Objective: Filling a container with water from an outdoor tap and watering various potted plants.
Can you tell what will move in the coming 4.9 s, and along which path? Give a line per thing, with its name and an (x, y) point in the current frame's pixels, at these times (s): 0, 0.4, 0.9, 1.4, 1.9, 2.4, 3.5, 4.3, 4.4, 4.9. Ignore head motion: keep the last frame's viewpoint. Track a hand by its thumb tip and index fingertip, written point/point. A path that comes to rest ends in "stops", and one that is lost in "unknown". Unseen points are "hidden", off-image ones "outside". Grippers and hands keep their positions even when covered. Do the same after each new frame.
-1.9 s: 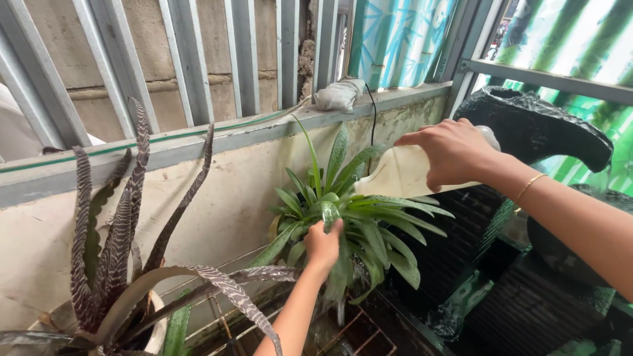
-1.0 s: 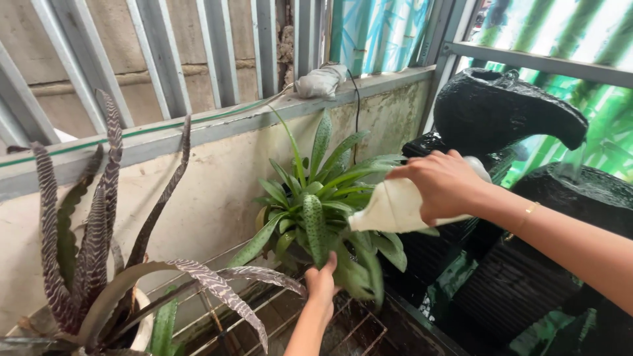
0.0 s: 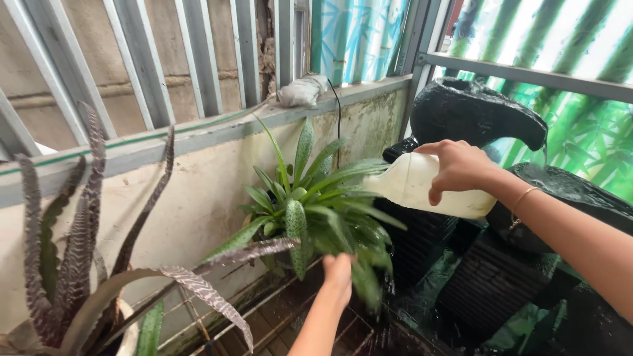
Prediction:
white plastic jug: (430, 185) (450, 174) (421, 141) (368, 122) (354, 139) (406, 163) outside hidden hidden hidden
left hand: (353, 256)/(350, 251) (320, 317)/(312, 304) (314, 304)/(290, 282) (314, 304)/(299, 278) (305, 282)/(285, 258) (319, 276)/(302, 260) outside unknown
right hand: (437, 202)/(415, 154) (463, 192)/(431, 151) (429, 154)/(405, 115) (372, 136)/(355, 96) (366, 152)/(337, 114) (425, 171)/(372, 156) outside unknown

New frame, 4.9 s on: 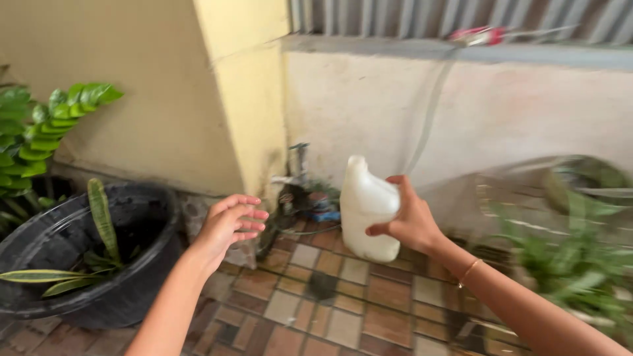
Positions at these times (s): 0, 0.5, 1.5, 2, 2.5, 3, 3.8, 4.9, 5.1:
white plastic jug: (369, 213) (340, 210) (310, 188) (307, 177) (301, 181) (308, 183) (309, 183) (315, 205) (315, 211)
left hand: (247, 207)/(258, 203) (243, 192)/(251, 190) (288, 156)/(290, 153) (294, 140)/(302, 136) (279, 121)/(291, 113) (300, 135)/(299, 140) (311, 131)/(303, 138) (291, 143)/(308, 139) (292, 140)/(305, 138)
right hand: (369, 233)/(388, 181) (337, 218)/(347, 186) (311, 199)/(311, 171) (310, 188)/(311, 159) (307, 191)/(306, 166) (316, 192)/(308, 164) (315, 195)/(308, 167) (323, 214)/(314, 192) (323, 221)/(314, 199)

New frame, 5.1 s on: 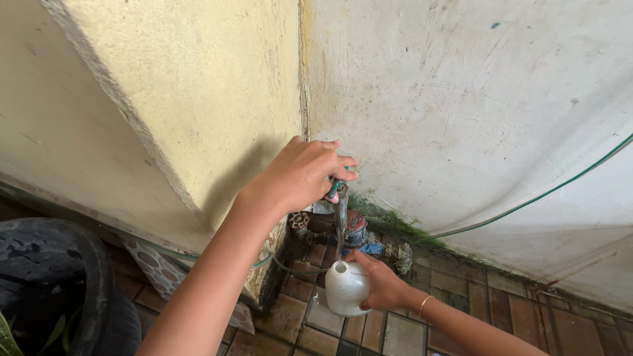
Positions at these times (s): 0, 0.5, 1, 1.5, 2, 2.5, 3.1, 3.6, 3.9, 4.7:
left hand: (325, 183)/(351, 180) (341, 183)/(342, 174) (355, 196)/(325, 183) (357, 173)/(334, 189) (333, 162)/(335, 177) (325, 172)/(348, 176) (329, 176)/(352, 175) stops

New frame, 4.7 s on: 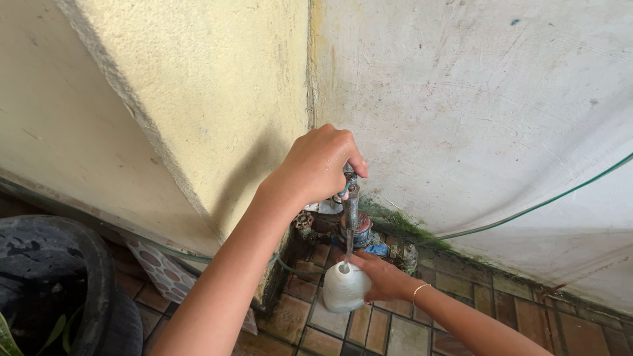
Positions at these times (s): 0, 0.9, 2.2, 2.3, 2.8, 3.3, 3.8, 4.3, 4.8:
left hand: (335, 171)/(362, 175) (334, 173)/(362, 175) (335, 172)/(363, 174) (335, 173)/(363, 175) (338, 172)/(363, 175) (338, 171)/(365, 175) (339, 172)/(366, 174) (341, 174)/(367, 175) (344, 182)/(367, 173)

